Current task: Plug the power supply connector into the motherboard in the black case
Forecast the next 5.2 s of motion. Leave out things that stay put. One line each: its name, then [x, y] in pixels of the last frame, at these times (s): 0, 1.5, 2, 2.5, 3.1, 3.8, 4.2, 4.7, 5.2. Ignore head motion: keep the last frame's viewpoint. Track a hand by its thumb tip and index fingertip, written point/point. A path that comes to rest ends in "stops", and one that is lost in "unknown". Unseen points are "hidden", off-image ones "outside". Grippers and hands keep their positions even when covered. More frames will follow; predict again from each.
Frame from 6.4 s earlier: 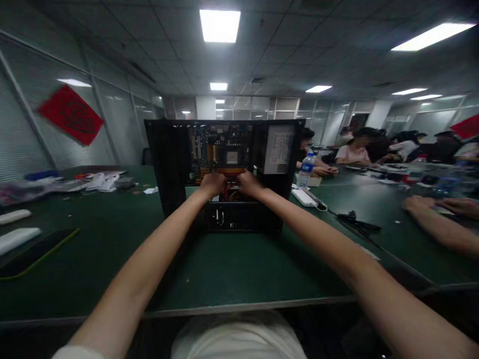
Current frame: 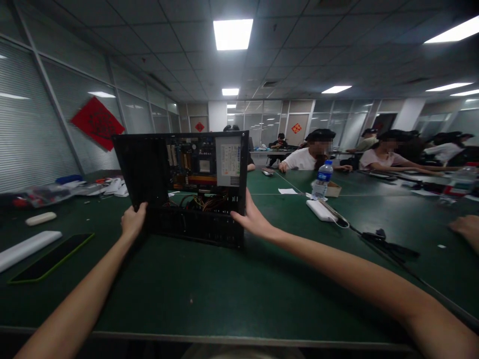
black open computer case: [186, 186] [220, 181] [235, 185] [234, 185] [230, 188] stops
power connector with multicolored wires: [202, 204] [202, 204] [202, 204] [241, 199] [243, 188] [257, 173] [277, 158] [253, 175] [251, 187]
right hand: [231, 212]/[241, 183] [281, 198]/[277, 194] [274, 216]/[279, 220] [236, 203]/[238, 208] [246, 177]/[244, 176] [266, 203]/[263, 200] [293, 193]/[283, 188] [260, 208]/[268, 208] [264, 214]/[268, 209]

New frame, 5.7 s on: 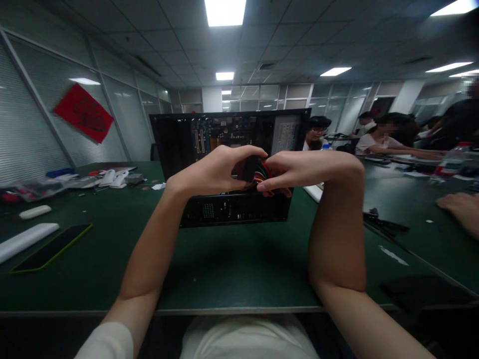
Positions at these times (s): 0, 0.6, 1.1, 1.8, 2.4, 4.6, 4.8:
power connector with multicolored wires: [253, 169] [251, 166] [253, 165] [252, 161] [244, 156] [229, 151] [229, 152]
left hand: [252, 186]/[266, 160] [249, 185]/[263, 157] [253, 185]/[270, 153] [252, 180]/[267, 142] [238, 171]/[250, 149] [231, 163]/[240, 142] [231, 163]/[238, 141]
right hand: [255, 196]/[267, 195] [248, 182]/[266, 186] [252, 179]/[271, 178] [253, 174]/[262, 172] [241, 165]/[238, 159] unknown

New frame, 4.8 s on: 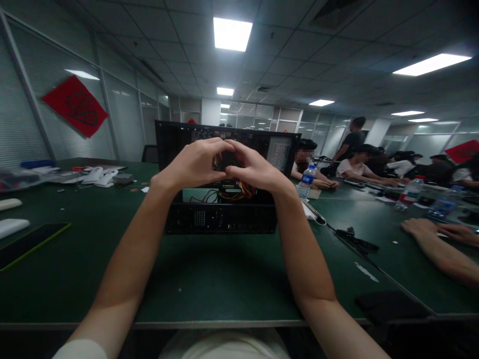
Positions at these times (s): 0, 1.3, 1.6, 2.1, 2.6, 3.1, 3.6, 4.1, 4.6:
power connector with multicolored wires: [228, 162] [238, 166] [237, 168] [237, 166] [236, 166] [236, 164] [238, 165] [233, 165] [229, 186]
left hand: [228, 172]/[236, 153] [233, 178]/[243, 160] [232, 179]/[243, 162] [231, 177]/[245, 161] [229, 179]/[246, 163] [230, 173]/[243, 156] [235, 163]/[236, 157] [227, 161]/[229, 156] [225, 183]/[230, 182]

